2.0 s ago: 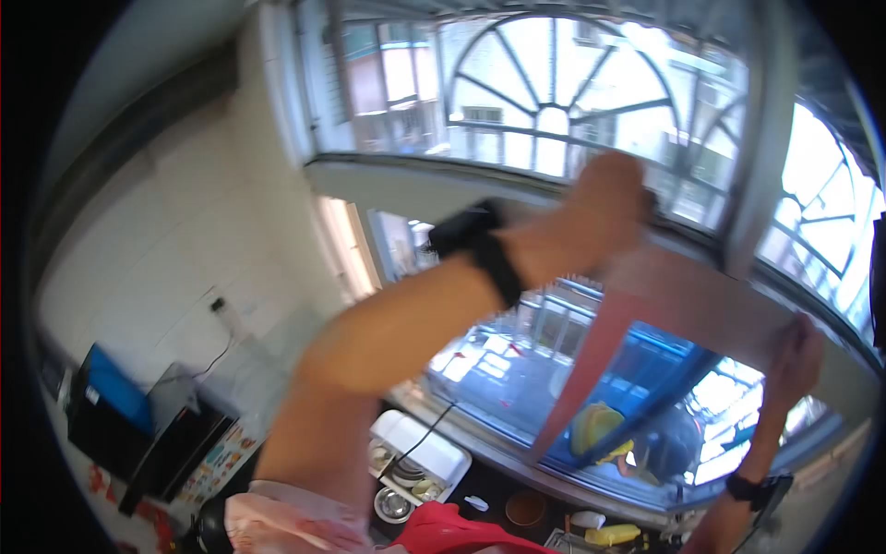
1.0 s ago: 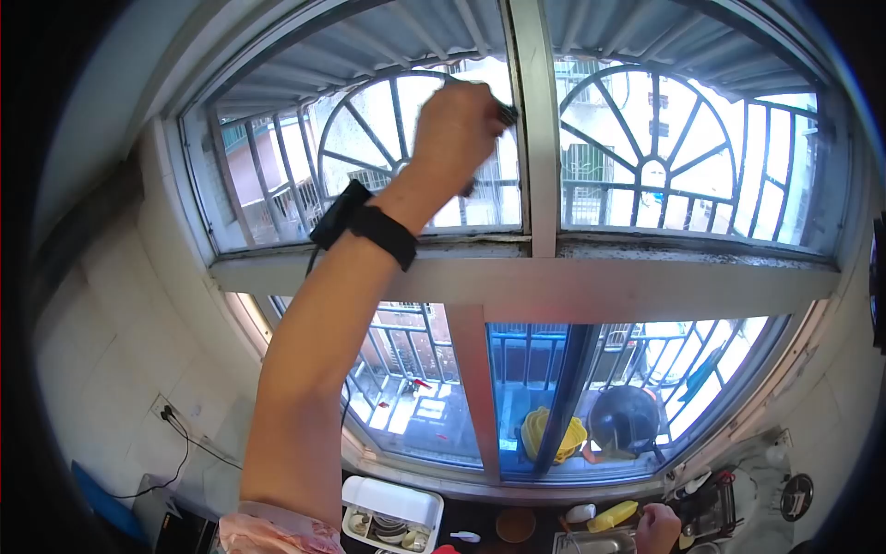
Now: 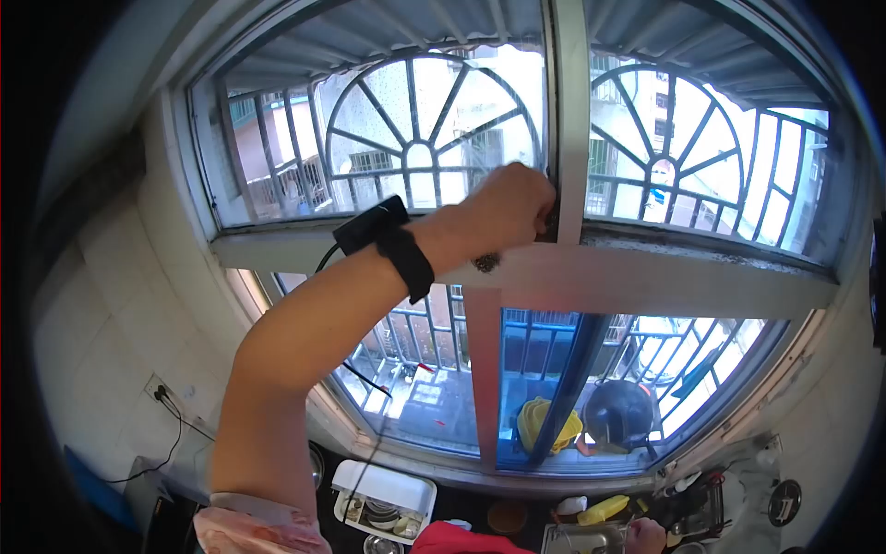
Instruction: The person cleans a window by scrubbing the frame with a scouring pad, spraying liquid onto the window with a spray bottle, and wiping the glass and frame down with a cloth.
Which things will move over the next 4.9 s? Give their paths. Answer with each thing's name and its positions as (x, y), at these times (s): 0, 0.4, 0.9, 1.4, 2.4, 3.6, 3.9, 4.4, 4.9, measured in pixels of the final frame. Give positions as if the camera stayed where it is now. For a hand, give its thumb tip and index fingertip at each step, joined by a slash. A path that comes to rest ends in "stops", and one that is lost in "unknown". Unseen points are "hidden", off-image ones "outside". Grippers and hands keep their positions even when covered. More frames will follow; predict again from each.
dark steel wool scouring pad: (490, 255) (488, 267) (491, 268) (485, 281) (445, 233) (584, 211) (712, 303) (541, 241) (688, 253)
left hand: (531, 224)/(533, 215) (536, 229)/(540, 217) (530, 229)/(539, 224) (533, 237)/(539, 232) (450, 224)/(457, 218) (612, 247)/(610, 241) (731, 255)/(722, 251) (588, 183)/(573, 173) (718, 212)/(704, 198)
right hand: (629, 524)/(635, 522) (622, 540)/(621, 535) (622, 550)/(623, 547) (613, 540)/(613, 538) outside/(617, 550) outside outside outside outside

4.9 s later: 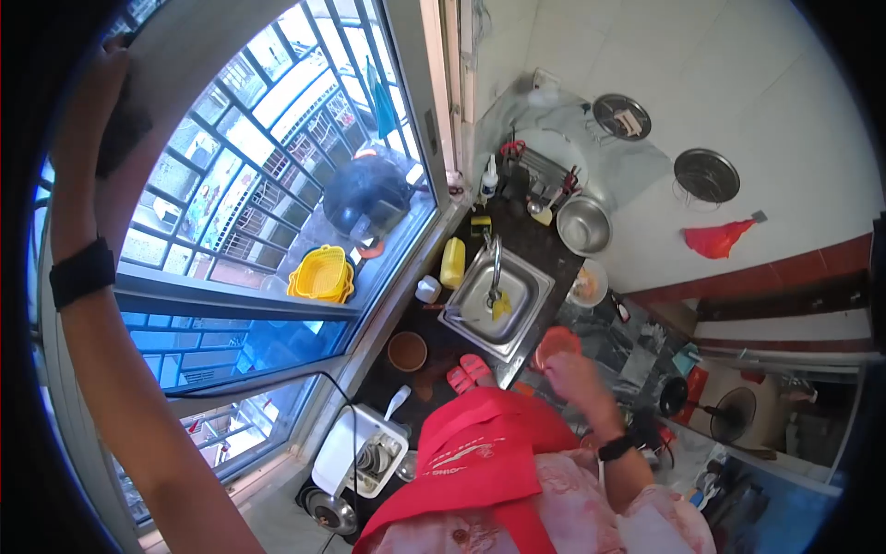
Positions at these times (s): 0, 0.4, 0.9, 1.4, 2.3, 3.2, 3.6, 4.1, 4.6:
dark steel wool scouring pad: (125, 118) (119, 130) outside outside hidden hidden hidden outside outside
right hand: (547, 372)/(549, 370) (574, 380)/(576, 379) (611, 306)/(613, 307) (617, 294)/(619, 294) unknown

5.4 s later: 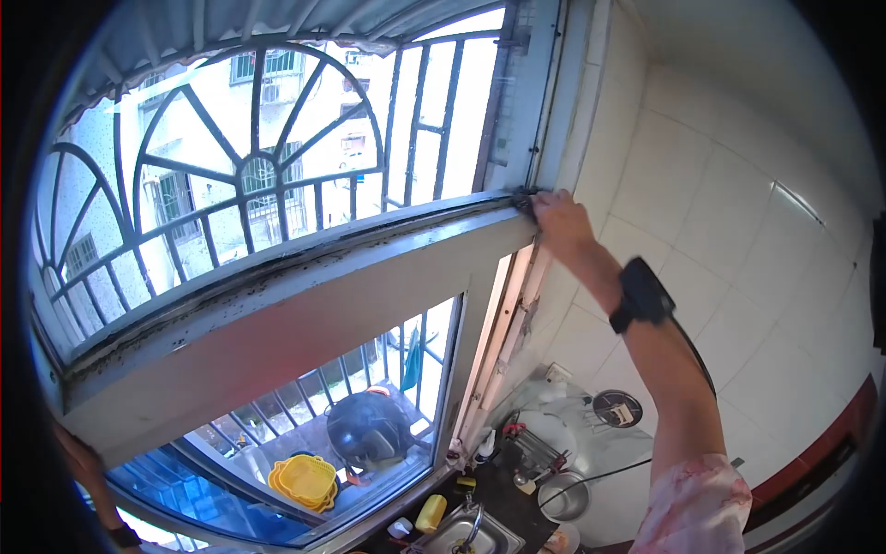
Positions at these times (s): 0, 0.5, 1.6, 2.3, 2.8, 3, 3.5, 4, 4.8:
dark steel wool scouring pad: (525, 204) (461, 227) (232, 288) (180, 319) (273, 277) (144, 336) (61, 389) hidden outside
right hand: (541, 219)/(533, 205) (487, 248)/(468, 212) (247, 285)/(264, 280) (194, 328)/(207, 311) (286, 284)/(297, 272) (155, 350)/(163, 338) (61, 380)/(67, 376) (66, 407)/(73, 398) outside

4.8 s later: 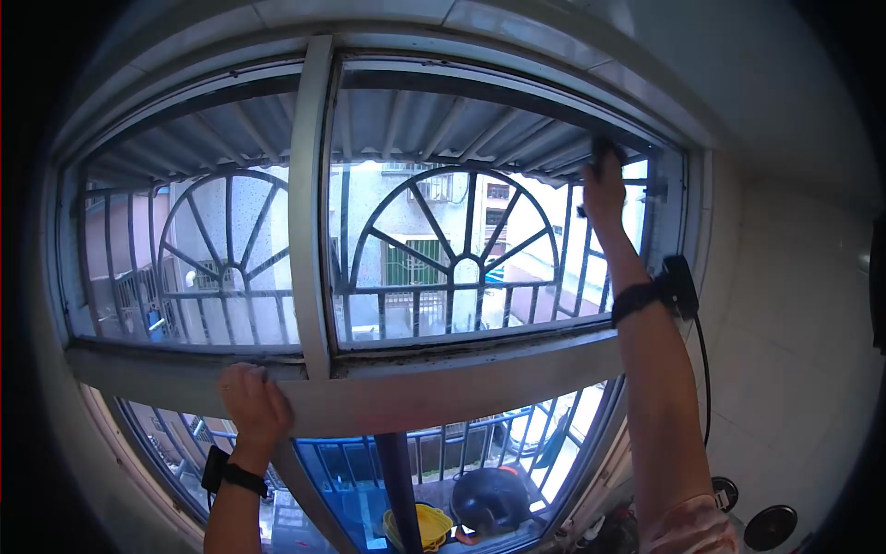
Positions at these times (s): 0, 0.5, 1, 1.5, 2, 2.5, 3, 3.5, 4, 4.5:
dark steel wool scouring pad: (602, 157) (488, 79) (555, 98) (515, 75) (365, 59) (352, 105) (357, 321) (445, 318) (517, 277) (558, 224)
left hand: (265, 382)/(262, 373) (263, 383)/(260, 373) (266, 385)/(261, 373) (265, 384)/(260, 373) (266, 384)/(261, 374) (267, 382)/(261, 374) (269, 382)/(262, 372) (264, 379)/(261, 369) (258, 380)/(253, 368) (251, 380)/(245, 364)
right hand: (583, 166)/(603, 148) (493, 133)/(490, 87) (551, 84)/(552, 87) (532, 102)/(524, 87) (368, 83)/(371, 74) (378, 127)/(363, 112) (370, 315)/(345, 310) (473, 336)/(448, 320) (532, 304)/(519, 277) (564, 248)/(563, 230)

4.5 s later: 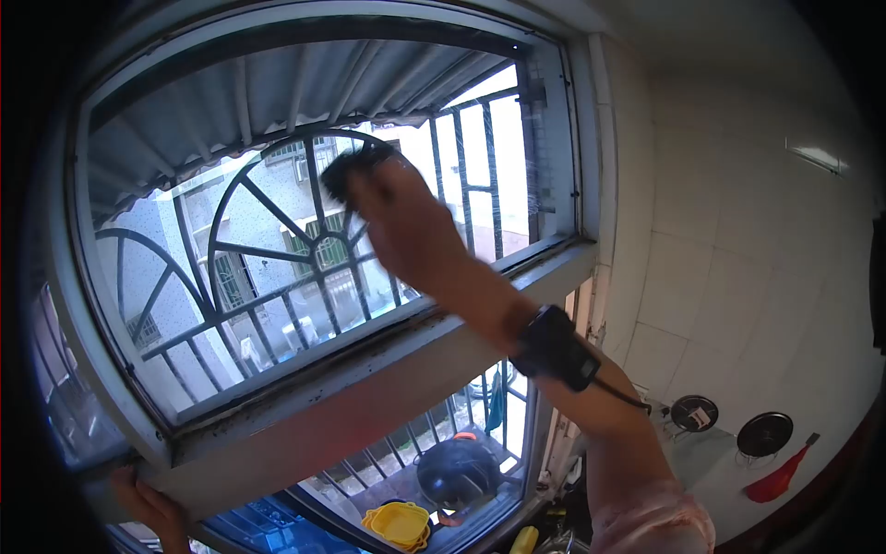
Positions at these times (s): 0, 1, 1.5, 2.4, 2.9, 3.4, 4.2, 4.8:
dark steel wool scouring pad: (354, 173) (469, 29) (525, 113) hidden hidden hidden hidden outside
right hand: (375, 205)/(364, 179) (462, 45)/(467, 37) (523, 130)/(528, 108) (234, 287)/(199, 285) unknown

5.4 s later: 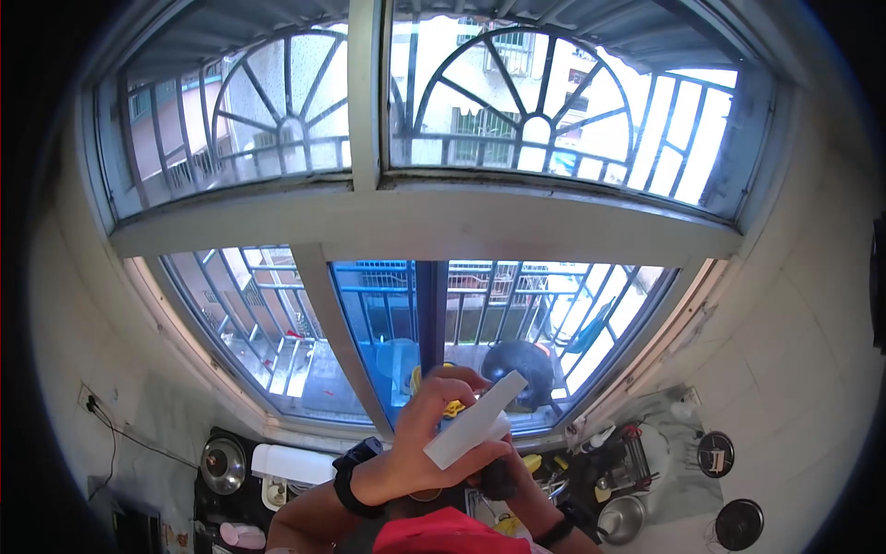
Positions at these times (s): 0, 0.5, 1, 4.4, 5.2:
dark steel wool scouring pad: (497, 478) (493, 461) (575, 438) hidden hidden
white spray bottle: (478, 420) (457, 317) (437, 267) hidden hidden
left hand: (497, 443)/(480, 397) (497, 280)/(506, 214) (463, 225)/(460, 155) unknown
right hand: (508, 432)/(471, 439) (508, 447)/(485, 443) (587, 433)/(581, 413) unknown

